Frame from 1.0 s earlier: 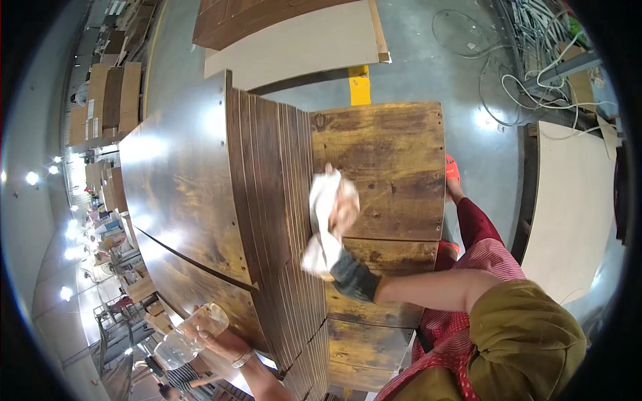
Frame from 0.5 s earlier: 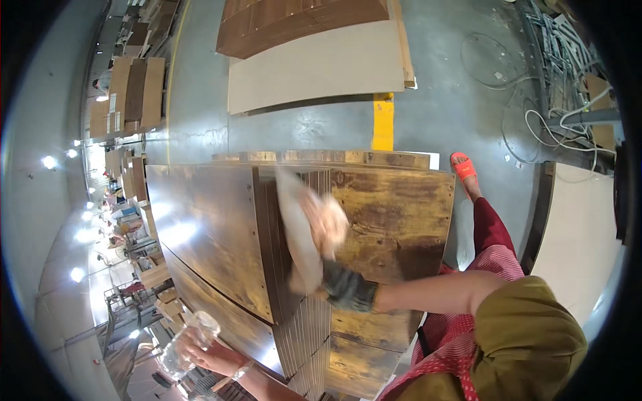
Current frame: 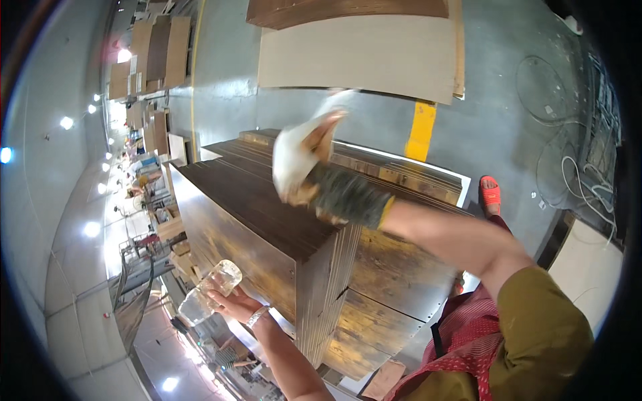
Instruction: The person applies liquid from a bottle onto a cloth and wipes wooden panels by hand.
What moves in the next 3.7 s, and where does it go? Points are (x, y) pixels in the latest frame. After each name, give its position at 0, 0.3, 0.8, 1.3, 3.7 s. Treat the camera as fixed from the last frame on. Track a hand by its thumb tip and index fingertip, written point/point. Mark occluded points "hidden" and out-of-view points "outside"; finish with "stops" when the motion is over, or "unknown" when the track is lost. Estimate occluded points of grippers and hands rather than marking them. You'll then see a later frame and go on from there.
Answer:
clear plastic bottle with black cap: (209, 294) (206, 297) (220, 294) (211, 296) (196, 286)
stained white cloth: (303, 152) (317, 194) (264, 186) (252, 161) (277, 183)
left hand: (209, 292)/(203, 289) (215, 293)/(210, 291) (229, 284)/(224, 282) (219, 288)/(215, 290) (197, 278)/(202, 277)
right hand: (308, 204)/(297, 206) (353, 231)/(345, 225) (264, 198)/(252, 184) (263, 192)/(261, 189) (287, 219)/(284, 215)

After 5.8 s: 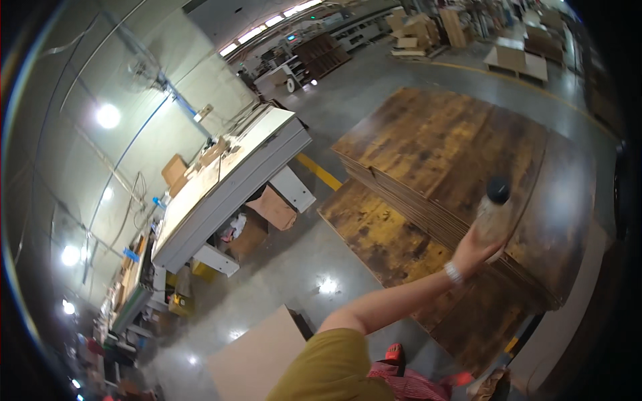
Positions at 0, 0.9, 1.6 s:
clear plastic bottle with black cap: (494, 221) (267, 317) (213, 277)
stained white cloth: hidden (390, 287) (288, 198)
left hand: (499, 246)/(489, 219) (276, 316)/(272, 317) (220, 274)/(217, 275)
right hand: (501, 373)/(499, 373) (379, 279)/(380, 277) (287, 193)/(290, 193)

